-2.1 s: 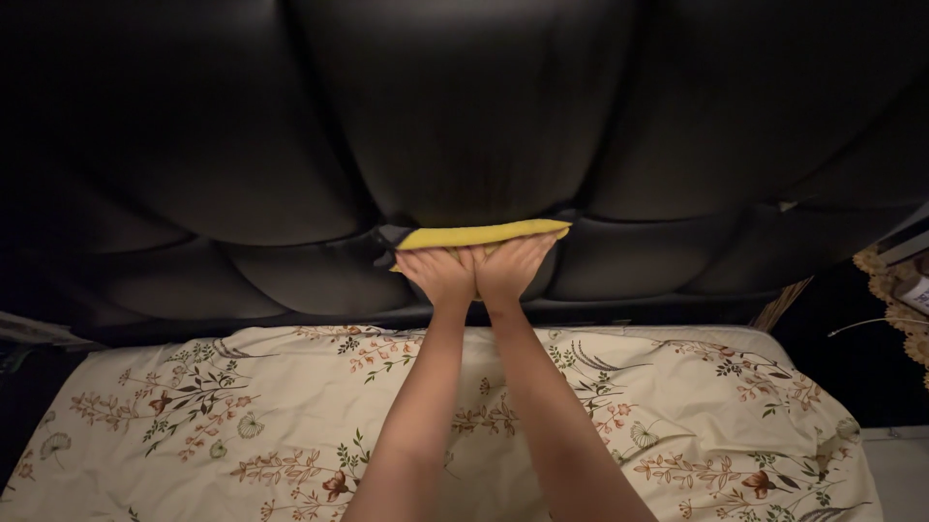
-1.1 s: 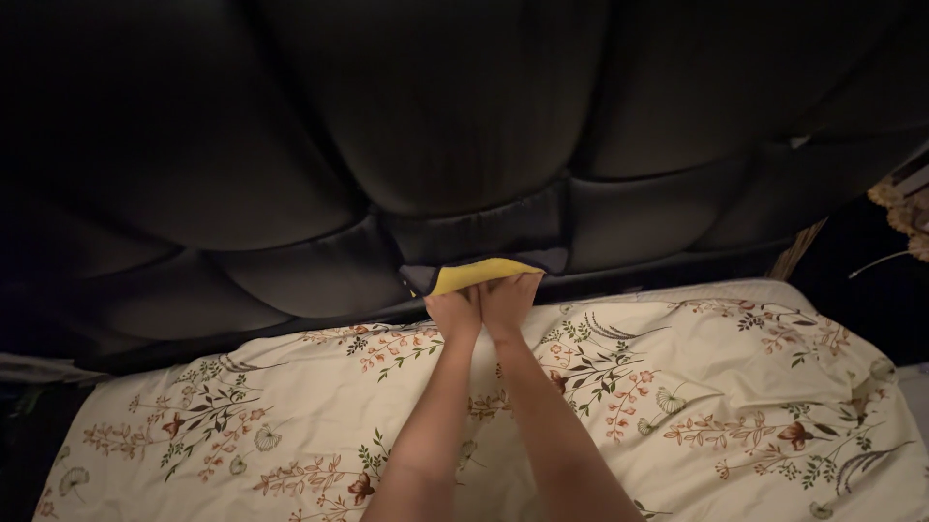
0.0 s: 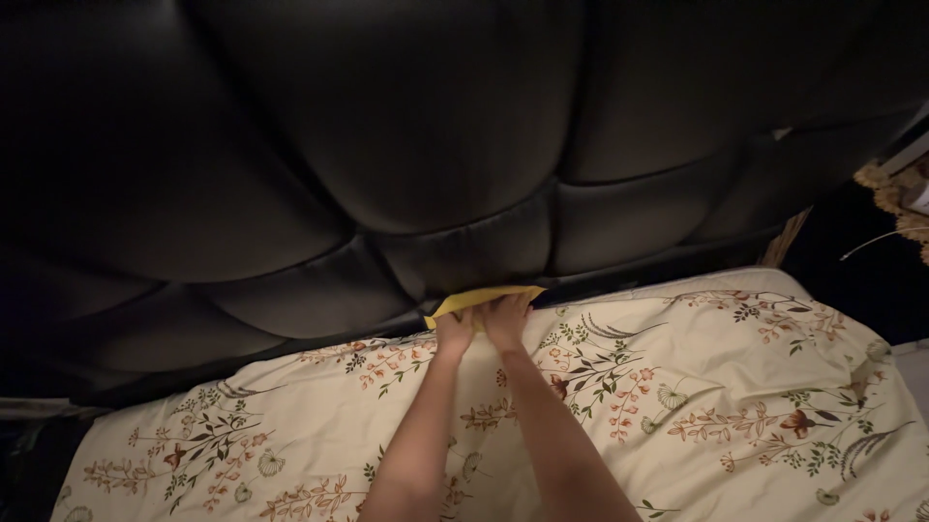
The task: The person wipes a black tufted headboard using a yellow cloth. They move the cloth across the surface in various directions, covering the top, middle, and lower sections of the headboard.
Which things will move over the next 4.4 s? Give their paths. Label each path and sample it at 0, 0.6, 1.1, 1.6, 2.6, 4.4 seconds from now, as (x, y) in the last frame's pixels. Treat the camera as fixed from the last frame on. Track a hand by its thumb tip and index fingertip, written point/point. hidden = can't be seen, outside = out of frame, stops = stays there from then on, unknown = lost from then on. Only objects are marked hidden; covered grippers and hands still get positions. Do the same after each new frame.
yellow and grey cleaning cloth: (483, 299) (469, 271) (458, 249) (429, 264) (479, 246) (502, 240)
left hand: (472, 296)/(464, 310) (453, 261)/(406, 265) (443, 239)/(398, 239) (423, 278)/(382, 242) (469, 277)/(446, 238) (499, 239)/(491, 224)
right hand: (482, 296)/(519, 280) (474, 264)/(519, 249) (464, 241)/(505, 205) (440, 282)/(450, 238) (486, 248)/(517, 208) (477, 265)/(478, 238)

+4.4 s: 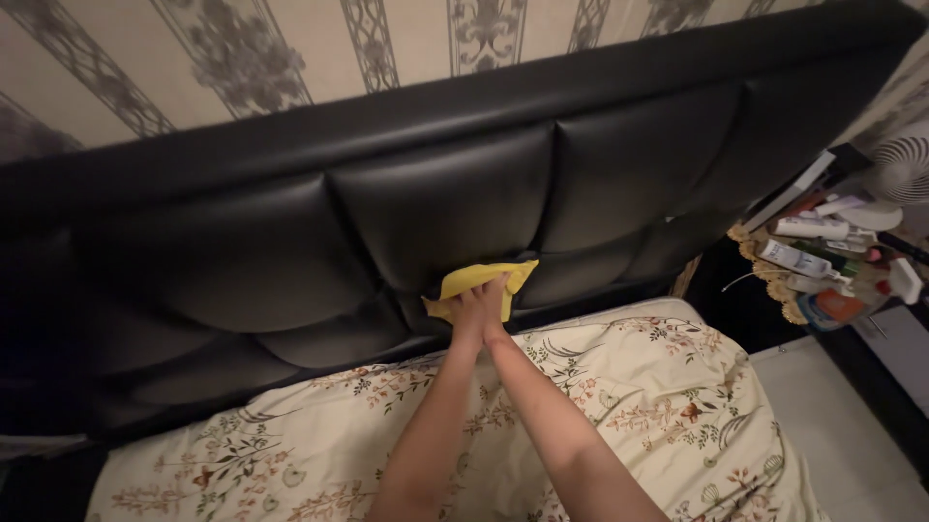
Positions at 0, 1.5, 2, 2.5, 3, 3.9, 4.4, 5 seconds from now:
yellow and grey cleaning cloth: (482, 283) (380, 196) (337, 198) (393, 183) (415, 181) (168, 263) (171, 257) (158, 259)
left hand: (483, 286)/(476, 274) (371, 213)/(322, 185) (349, 204)/(290, 179) (424, 193)/(370, 155) (404, 184)/(390, 153) (44, 267)/(35, 262) (147, 264)/(98, 239) (140, 255)/(87, 231)
right hand: (462, 301)/(461, 279) (347, 207)/(366, 176) (311, 210)/(332, 186) (393, 187)/(407, 167) (407, 182)/(429, 160) (139, 255)/(171, 221) (135, 261)/(149, 224) (93, 269)/(97, 233)

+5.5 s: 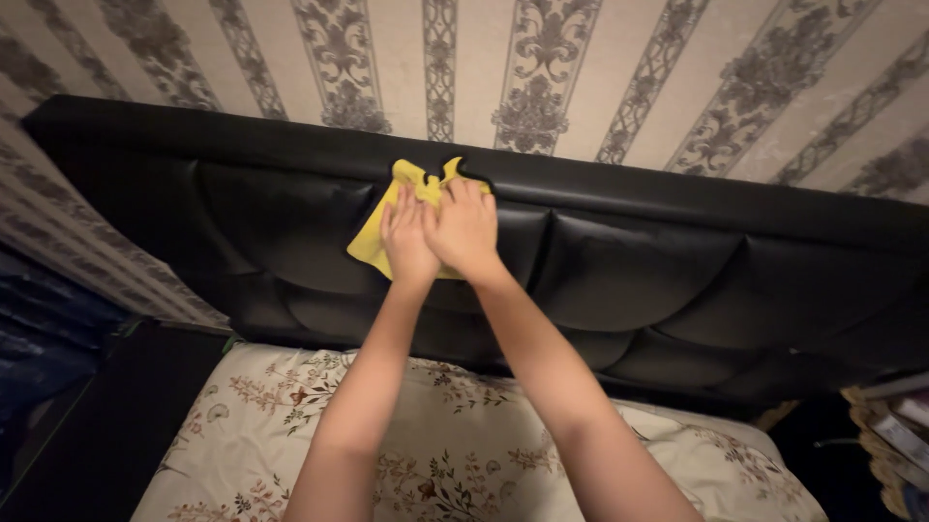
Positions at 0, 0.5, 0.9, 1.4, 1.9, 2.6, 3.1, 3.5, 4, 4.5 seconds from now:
yellow and grey cleaning cloth: (422, 218) (498, 228) (505, 229) (621, 247) (760, 262) (807, 273) (825, 268) (823, 275) (775, 305) (711, 330)
left hand: (436, 214)/(427, 196) (518, 226)/(511, 203) (520, 226)/(516, 203) (653, 252)/(646, 228) (770, 265)/(780, 241) (818, 257)/(807, 237) (832, 264)/(806, 225) (816, 277)/(780, 241) (771, 311)/(728, 287) (690, 326)/(666, 317)
right hand: (425, 207)/(440, 199) (510, 217)/(524, 216) (516, 219)/(531, 215) (653, 239)/(666, 228) (783, 252)/(821, 236) (815, 263)/(884, 246) (816, 249)/(895, 238) (832, 264)/(896, 254) (794, 302)/(847, 303) (738, 326)/(773, 328)

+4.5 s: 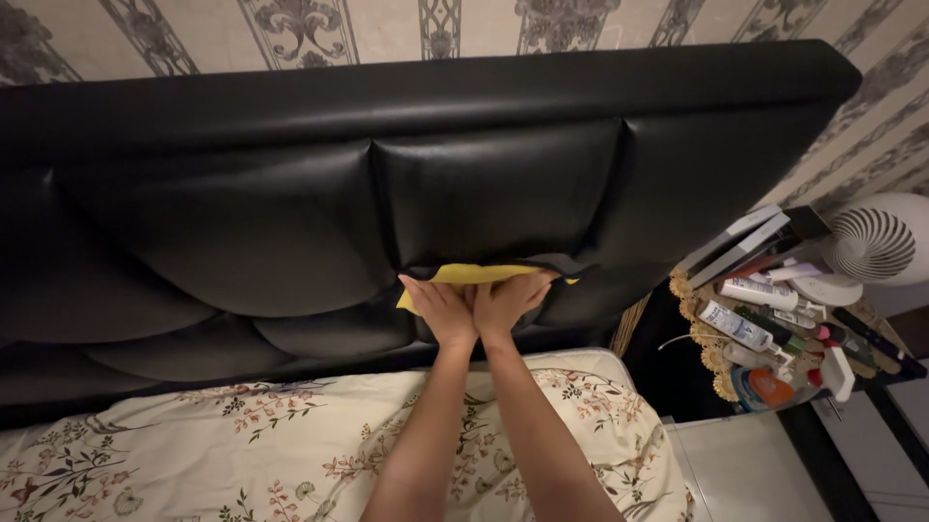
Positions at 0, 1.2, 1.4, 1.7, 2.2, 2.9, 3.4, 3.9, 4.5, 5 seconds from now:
yellow and grey cleaning cloth: (479, 277) (495, 221) (488, 268) (475, 298) (474, 304) (473, 335) (467, 342) (473, 345) (536, 291) (572, 242)
left hand: (465, 276)/(435, 273) (456, 234)/(453, 215) (457, 280)/(431, 256) (457, 315)/(432, 280) (455, 316)/(407, 289) (458, 345)/(433, 322) (456, 346)/(436, 349) (463, 347)/(444, 353) (506, 296)/(516, 299) (519, 256)/(526, 234)
right hand: (493, 267)/(539, 256) (502, 211)/(576, 194) (487, 262)/(536, 252) (478, 293)/(512, 279) (484, 305)/(515, 278) (479, 339)/(483, 341) (463, 346)/(482, 349) (461, 351)/(480, 349) (499, 292)/(550, 282) (516, 213)/(558, 183)

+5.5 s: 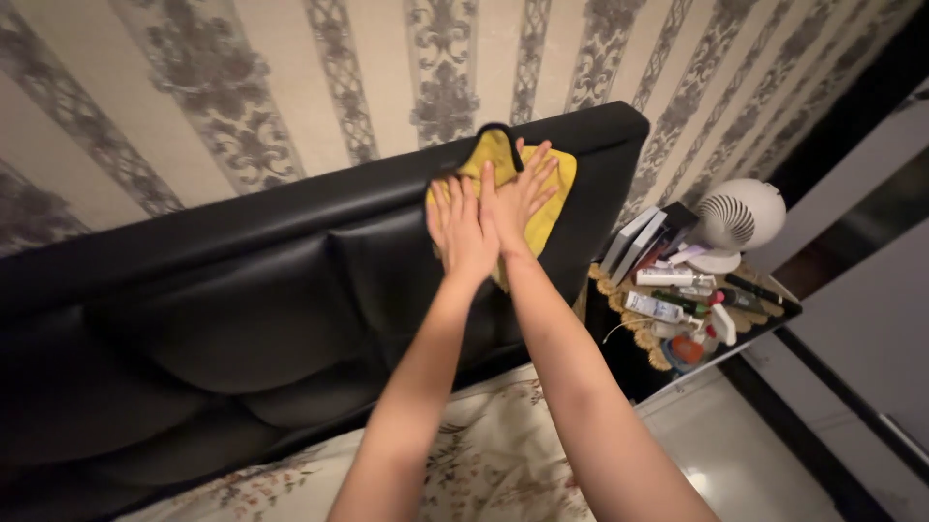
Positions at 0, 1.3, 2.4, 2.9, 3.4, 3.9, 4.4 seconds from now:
yellow and grey cleaning cloth: (502, 196) (568, 155) (542, 279) (535, 289) (538, 292) (543, 309) (541, 327)
left hand: (489, 206)/(467, 176) (577, 151)/(539, 125) (544, 280)/(513, 267) (559, 302)/(516, 279) (553, 303)/(509, 283) (552, 308)/(518, 299) (547, 325)/(517, 319)
right hand: (484, 159)/(540, 139) (572, 136)/(621, 113) (538, 272)/(574, 251) (526, 276)/(552, 260) (526, 285)/(553, 270) (536, 302)/(565, 289) (538, 310)/(569, 299)

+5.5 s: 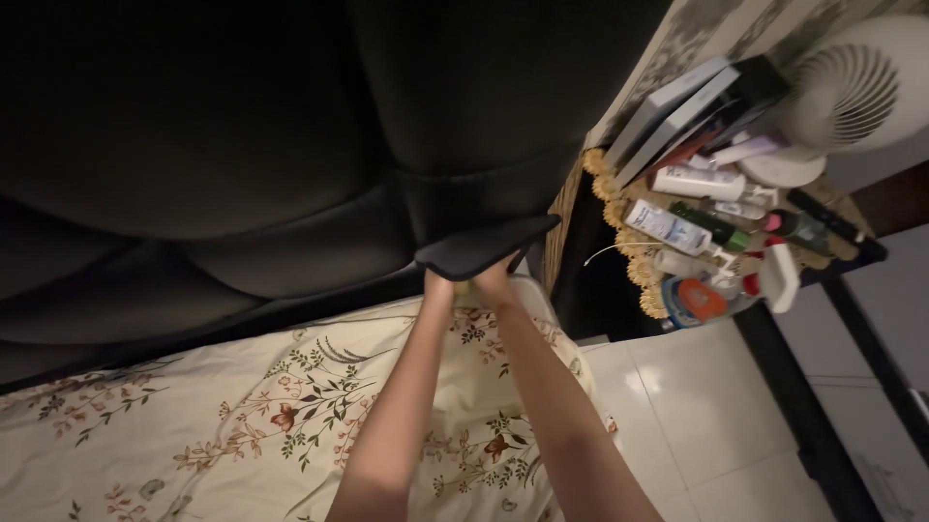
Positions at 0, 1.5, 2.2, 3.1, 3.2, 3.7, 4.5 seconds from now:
yellow and grey cleaning cloth: (482, 248) (498, 196) outside outside outside outside outside
left hand: (467, 267)/(460, 274) (493, 188)/(489, 193) (615, 24)/outside outside outside outside outside
right hand: (470, 225)/(531, 215) (489, 161)/(506, 127) outside outside outside outside outside

